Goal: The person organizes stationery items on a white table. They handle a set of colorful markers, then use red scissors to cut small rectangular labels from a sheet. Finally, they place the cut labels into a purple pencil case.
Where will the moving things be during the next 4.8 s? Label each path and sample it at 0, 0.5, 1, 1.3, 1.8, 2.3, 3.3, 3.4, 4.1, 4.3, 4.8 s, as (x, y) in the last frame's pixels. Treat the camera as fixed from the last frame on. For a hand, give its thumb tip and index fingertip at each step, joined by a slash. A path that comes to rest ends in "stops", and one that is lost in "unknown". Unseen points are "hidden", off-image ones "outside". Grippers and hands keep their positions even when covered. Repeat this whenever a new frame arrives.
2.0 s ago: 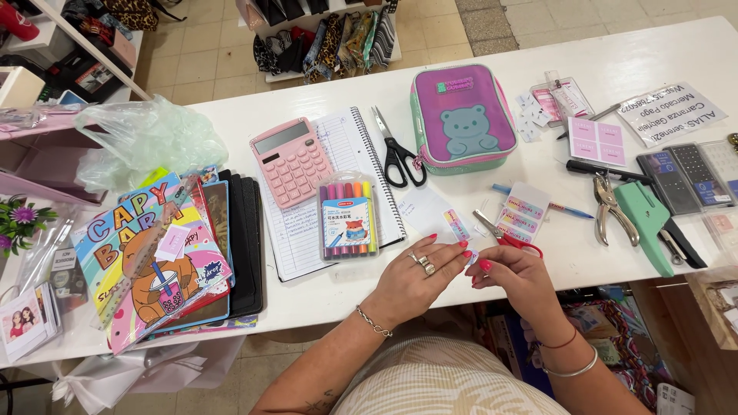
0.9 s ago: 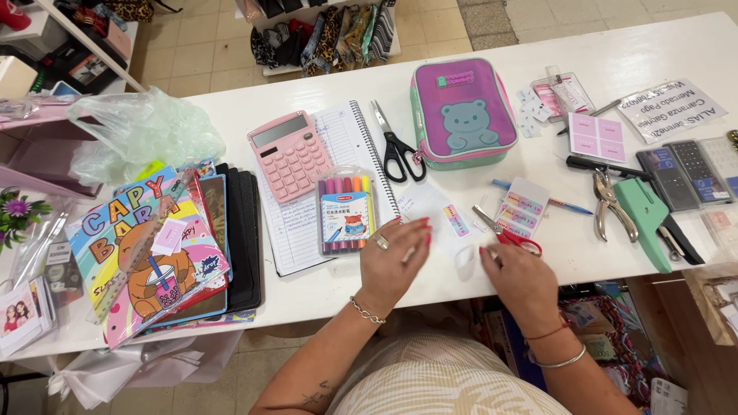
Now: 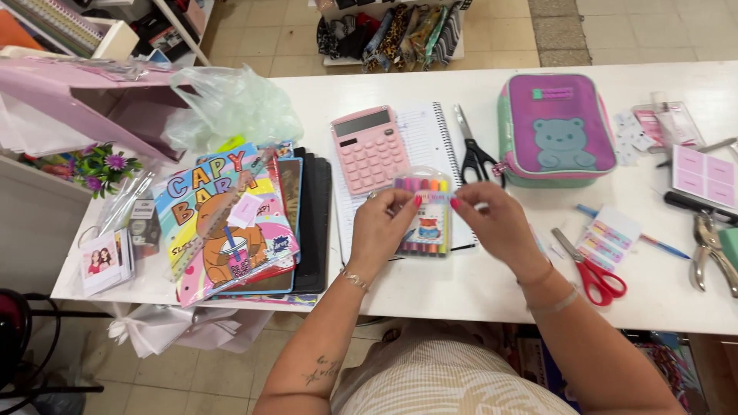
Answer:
red-handled scissors: (588, 271) (588, 271) (588, 271) (588, 271) (588, 271) (588, 271) (585, 269) (583, 272) outside (718, 394) (658, 351)
small pastel name label: (436, 199) (420, 188) (421, 188) (421, 188) (422, 189) (428, 196) stops
roll of clear tape: hidden hidden hidden hidden hidden hidden (608, 343) (608, 343) (604, 341) (607, 372) (608, 371)
left hand: (420, 200)/(414, 199) (407, 187)/(401, 190) (411, 187)/(402, 193) (411, 189)/(403, 194) (405, 189)/(392, 182) (410, 196)/(400, 190) (606, 386)/(590, 356) (609, 371)/(589, 342) (610, 350)/(597, 324) (609, 352)/(604, 345) (603, 348)/(594, 339)
right hand: (453, 203)/(456, 197) (438, 188)/(441, 189) (435, 185)/(443, 190) (433, 187)/(442, 192) (443, 192)/(458, 190) (448, 196)/(464, 188) (591, 295)/(604, 287) (594, 296)/(609, 288) outside outside (686, 381)/(687, 353)

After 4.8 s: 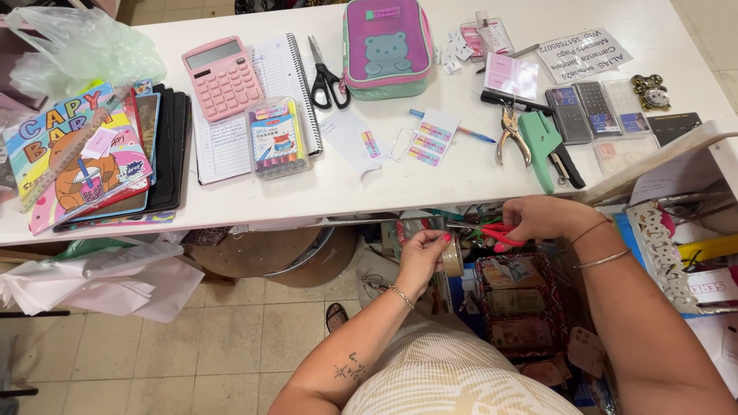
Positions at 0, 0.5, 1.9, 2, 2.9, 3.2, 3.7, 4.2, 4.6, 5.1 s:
red-handled scissors: (490, 232) (485, 234) (475, 166) stops
roll of clear tape: (453, 256) (451, 264) (423, 233) (419, 246) (411, 223) hidden hidden hidden hidden hidden
strip of clear tape: hidden hidden hidden hidden (441, 235) (449, 235) (419, 244) (270, 133) (245, 96) (268, 101)
left hand: (447, 237)/(445, 233) (446, 244)/(443, 241) (426, 246)/(407, 220) (419, 233)/(404, 225) (435, 246)/(424, 245) (448, 212)/(457, 223) (409, 236)/(410, 212) (248, 136)/(237, 121) (226, 99)/(219, 82) (250, 105)/(244, 90)
right hand: (506, 249)/(514, 231) (499, 239)/(504, 230) (429, 219)/(433, 218) (428, 211)/(431, 209) (445, 223)/(449, 221) (450, 240)/(451, 241) (431, 250)/(433, 249) (301, 135)/(317, 114) (267, 99)/(269, 90) (290, 104)/(297, 98)

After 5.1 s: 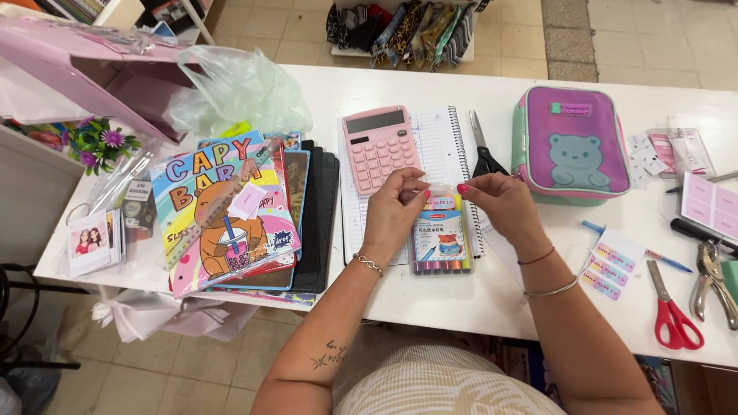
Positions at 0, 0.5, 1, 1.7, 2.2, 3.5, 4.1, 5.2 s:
red-handled scissors: (669, 308) (669, 308) (669, 308) (669, 308) (669, 308) (663, 309) (670, 304) (608, 297)
small pastel name label: (537, 254) (537, 254) (537, 254) (537, 254) (537, 254) (533, 260) (553, 239) (609, 252)
strip of clear tape: (444, 191) (437, 203) (436, 203) (435, 204) hidden hidden hidden hidden
left hand: (426, 194)/(422, 176) (421, 201)/(412, 176) (420, 202)/(412, 177) (411, 203)/(406, 188) (435, 229)/(427, 201) (528, 263)/(519, 239) (548, 251)/(551, 232) (608, 256)/(606, 251)
right hand: (460, 193)/(465, 184) (451, 201)/(456, 198) (450, 200)/(454, 198) (476, 201)/(491, 184) (416, 243)/(435, 201) (654, 331)/(668, 324) (670, 333)/(673, 332) (591, 314)/(589, 310)

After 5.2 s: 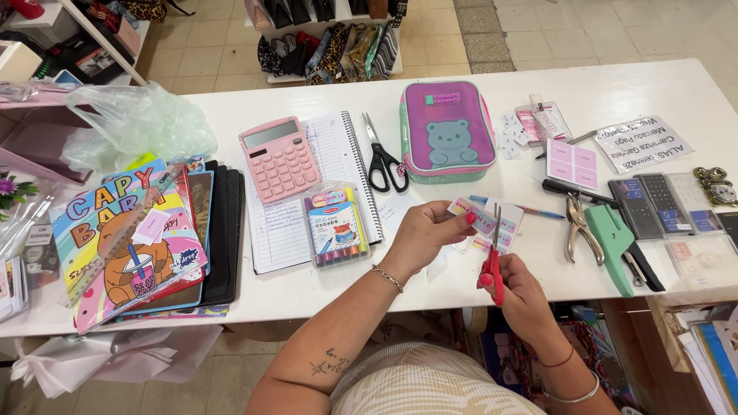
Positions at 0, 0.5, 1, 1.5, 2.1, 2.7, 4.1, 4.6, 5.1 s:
small pastel name label: (470, 214) (471, 216) (473, 218) (473, 216) (474, 225) (476, 233) (471, 232) stops
left hand: (472, 218)/(475, 215) (468, 214)/(468, 209) (470, 216)/(470, 212) (471, 215)/(465, 199) (473, 224)/(474, 200) (475, 233)/(481, 206) (470, 226)/(474, 220) stops
right hand: (485, 276)/(485, 273) (483, 286)/(488, 285) (481, 286)/(488, 286) (484, 287)/(489, 287) (484, 288)/(488, 288) (483, 288)/(487, 289) (492, 282)/(495, 282) stops

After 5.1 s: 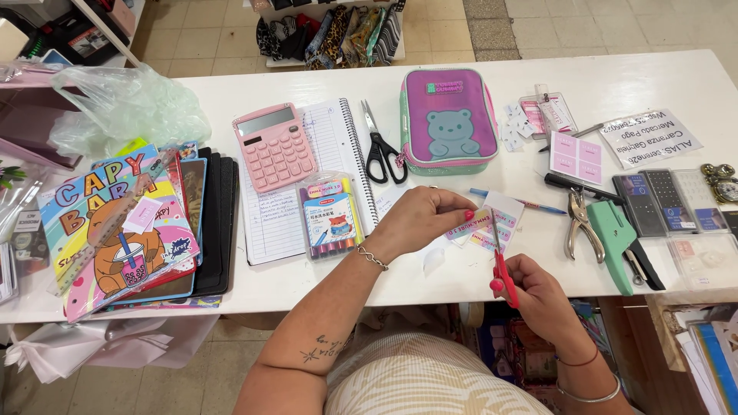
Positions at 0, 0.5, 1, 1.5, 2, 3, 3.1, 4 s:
small pastel name label: (468, 225) (465, 228) (480, 211) (475, 218) (478, 207) (490, 223) (491, 223) (497, 243)
left hand: (469, 215)/(476, 211) (468, 219)/(474, 219) (467, 212)/(471, 202) (488, 226)/(491, 230) (484, 219)/(489, 222) (490, 232)/(491, 240) (489, 231)/(490, 242) (494, 233)/(498, 238)

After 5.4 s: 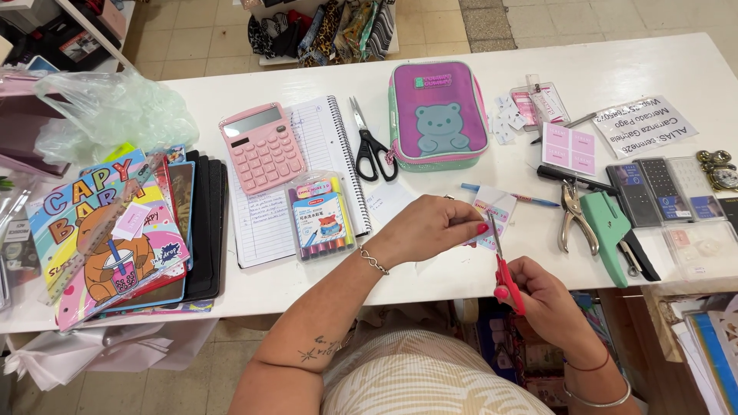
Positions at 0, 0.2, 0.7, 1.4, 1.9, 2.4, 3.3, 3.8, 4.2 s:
red-handled scissors: (502, 264) (503, 262) (503, 258) (493, 245) (501, 246) (501, 246) (501, 246) hidden hidden
purple bear pencil case: (437, 114) (437, 114) (437, 114) (437, 114) (440, 111) (441, 112) (440, 113) (412, 115) (407, 120)
left hand: (483, 226)/(477, 240) (481, 225)/(477, 239) (478, 220)/(462, 230) (482, 236)/(477, 233) (456, 166)/(451, 121) (418, 130)/(416, 117) (426, 138)/(423, 119) (329, 143)/(296, 117) (331, 155)/(295, 139)
right hand: (496, 287)/(501, 284) (498, 286)/(502, 283) (499, 284)/(513, 283) (486, 251)/(491, 226) (485, 241)/(491, 237) (474, 155)/(476, 146) (458, 45)/(458, 41) (381, 131)/(395, 113) (392, 143)/(401, 121)

